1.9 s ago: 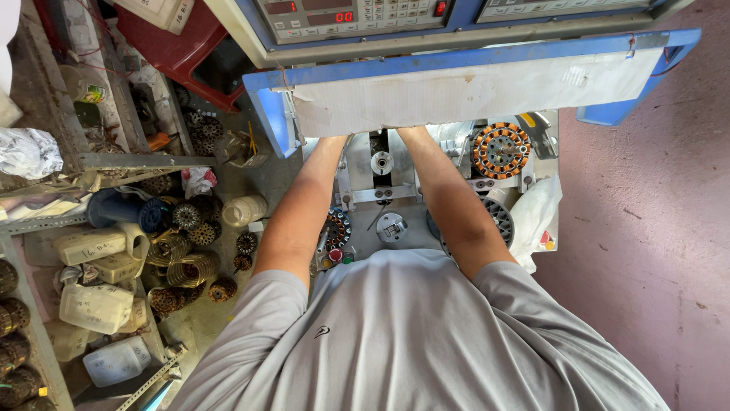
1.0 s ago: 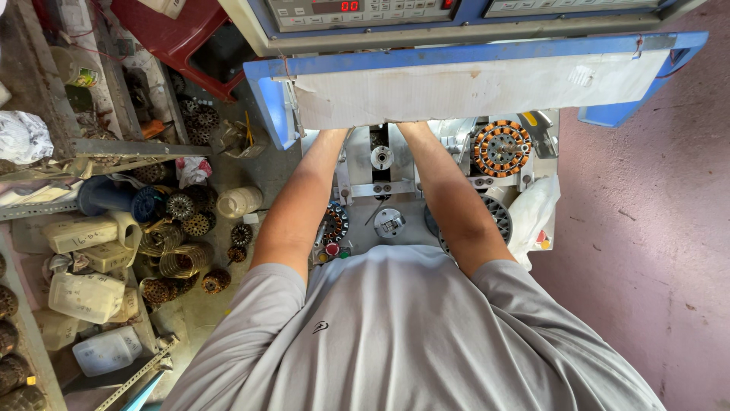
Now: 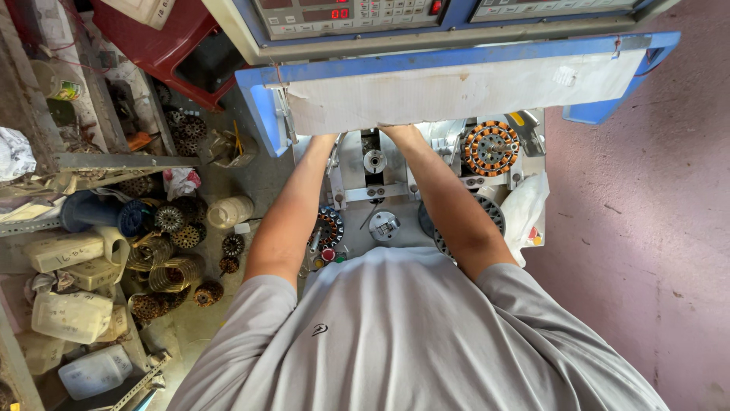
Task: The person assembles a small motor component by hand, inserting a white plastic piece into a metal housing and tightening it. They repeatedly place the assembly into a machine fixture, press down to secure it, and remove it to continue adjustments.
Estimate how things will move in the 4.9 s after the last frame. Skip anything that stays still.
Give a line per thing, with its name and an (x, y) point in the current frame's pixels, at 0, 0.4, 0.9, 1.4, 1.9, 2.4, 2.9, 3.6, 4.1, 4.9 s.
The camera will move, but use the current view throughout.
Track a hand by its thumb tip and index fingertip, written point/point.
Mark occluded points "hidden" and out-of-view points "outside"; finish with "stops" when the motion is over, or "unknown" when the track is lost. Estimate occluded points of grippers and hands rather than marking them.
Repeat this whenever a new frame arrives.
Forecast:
round metal housing with roller: hidden hidden hidden hidden hidden hidden hidden (416, 203) (416, 244) (417, 219)
large black plastic spool: (481, 223) (481, 223) (481, 223) (481, 223) (481, 223) (481, 223) (481, 223) (481, 223) (480, 203) (501, 213)
small steel nut: hidden hidden (318, 161) (322, 180) (315, 164) stops
right hand: (358, 105)/(364, 80) (384, 141)/(385, 134) (313, 173)/(314, 170) (318, 185)/(314, 181) (381, 89)/(398, 85) (361, 59)/(371, 55) (370, 69)/(376, 66) (417, 184)/(409, 189) (426, 215)/(412, 221) (427, 227)/(421, 214)

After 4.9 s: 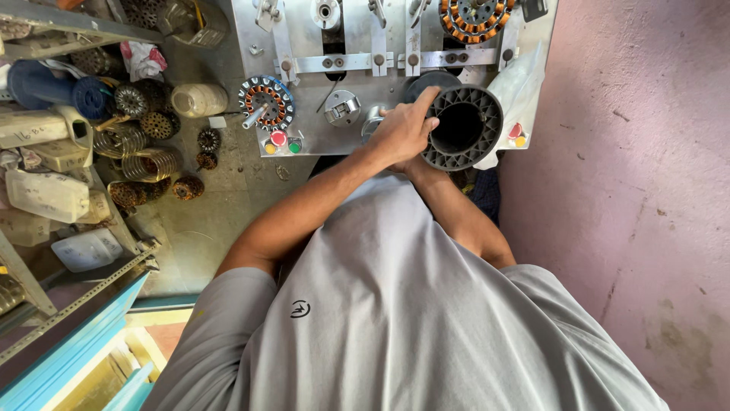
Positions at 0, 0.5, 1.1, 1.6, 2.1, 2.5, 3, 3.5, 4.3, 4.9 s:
round metal housing with roller: (342, 107) (346, 102) (343, 95) (337, 96) (331, 97) (326, 98) stops
large black plastic spool: (459, 124) (448, 112) stops
left hand: (436, 119)/(436, 87) (347, 111)/(354, 86) (339, 98)/(333, 79) (330, 94)/(338, 78) (353, 117)/(348, 104) (357, 135)/(347, 121) (378, 134)/(380, 112) (376, 156)/(358, 115) (374, 151)/(360, 112) (372, 160)/(372, 119)
right hand: (384, 139)/(381, 124) (388, 99)/(366, 140) (376, 97)/(376, 126) (384, 121)/(383, 117) (389, 158)/(383, 142) (392, 161)/(387, 145) (393, 153)/(386, 139) (388, 147)/(387, 132) (380, 141)/(380, 131) (385, 150)/(385, 137)

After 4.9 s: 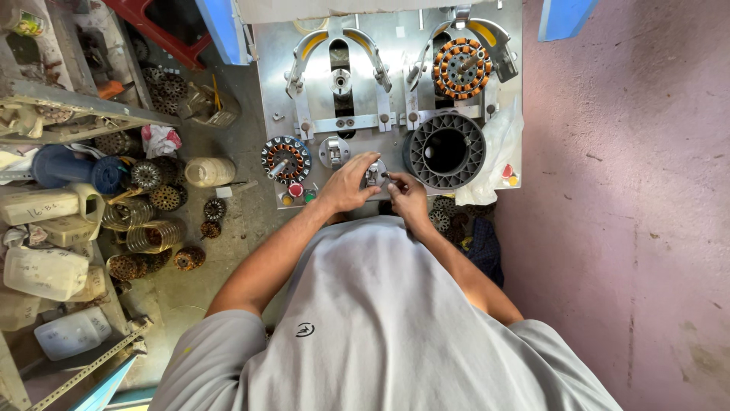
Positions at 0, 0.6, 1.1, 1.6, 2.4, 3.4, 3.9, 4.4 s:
thin hex key: (390, 178) (387, 169) (390, 173) (393, 177) (378, 176) (375, 172) hidden hidden
left hand: (377, 192)/(376, 155) (381, 184)/(368, 150) (363, 194)/(378, 163) (377, 170)/(367, 153) (369, 184)/(364, 150) stops

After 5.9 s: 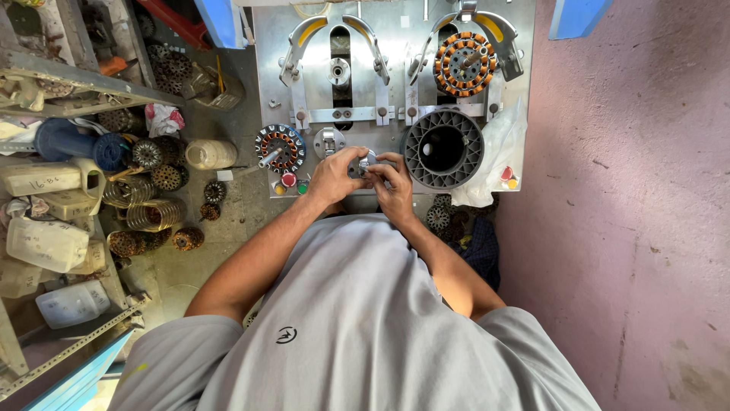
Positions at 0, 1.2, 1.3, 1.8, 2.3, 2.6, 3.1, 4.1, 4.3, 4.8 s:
round metal housing with roller: (363, 166) (363, 163) (363, 164) (364, 166) (362, 167) (366, 154) (360, 143) (357, 156) stops
left hand: (370, 183)/(363, 150) (369, 182)/(364, 151) (368, 181)/(365, 149) (363, 187)/(371, 151) (361, 185)/(367, 153) (374, 170)/(360, 151) (371, 149)/(351, 132) (358, 179)/(363, 141) stops
right hand: (373, 174)/(371, 169) (368, 174)/(378, 152) (366, 173)/(379, 156) (366, 172)/(369, 168) (368, 164)/(367, 153) (375, 166)/(371, 156) (379, 171)/(384, 169) (363, 167)/(369, 154) (359, 165)/(369, 158) (363, 164)/(371, 146)

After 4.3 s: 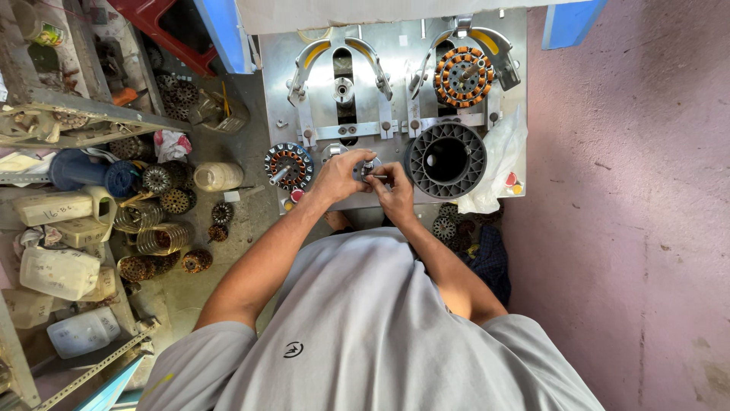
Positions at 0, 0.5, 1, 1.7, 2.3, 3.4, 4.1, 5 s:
thin hex key: (379, 176) (381, 173) (380, 169) (383, 177) (383, 174) (387, 179) (389, 166) (389, 164)
left hand: (371, 190)/(372, 155) (371, 192)/(373, 156) (372, 194)/(374, 156) (371, 193)/(372, 156) (372, 189)/(360, 145) (354, 172)/(350, 154) (359, 177)/(354, 159) (360, 171)/(352, 170)

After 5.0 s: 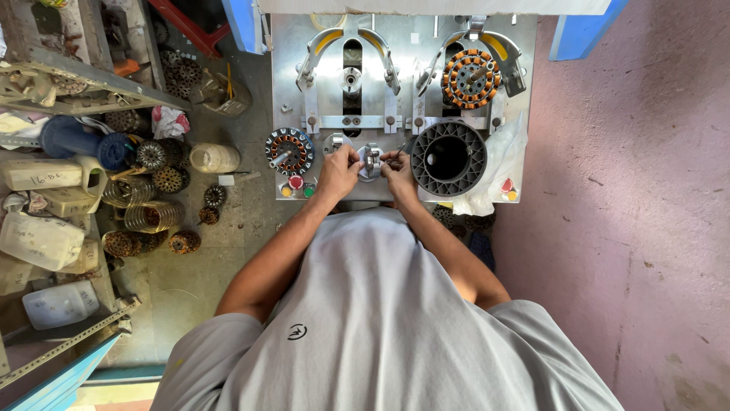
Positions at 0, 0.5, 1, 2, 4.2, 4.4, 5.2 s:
round metal housing with roller: (336, 144) (336, 144) (336, 144) (336, 144) (332, 152) (342, 155) (355, 156)
left hand: (362, 163)/(355, 160) (360, 161)/(351, 159) (357, 158)/(348, 156) (349, 167)/(348, 170) (333, 156)/(322, 161) (345, 156)/(332, 160) (361, 162)/(344, 164)
right hand: (382, 165)/(384, 158) (379, 164)/(384, 161) (381, 165)/(381, 159) (364, 158)/(375, 133) unknown

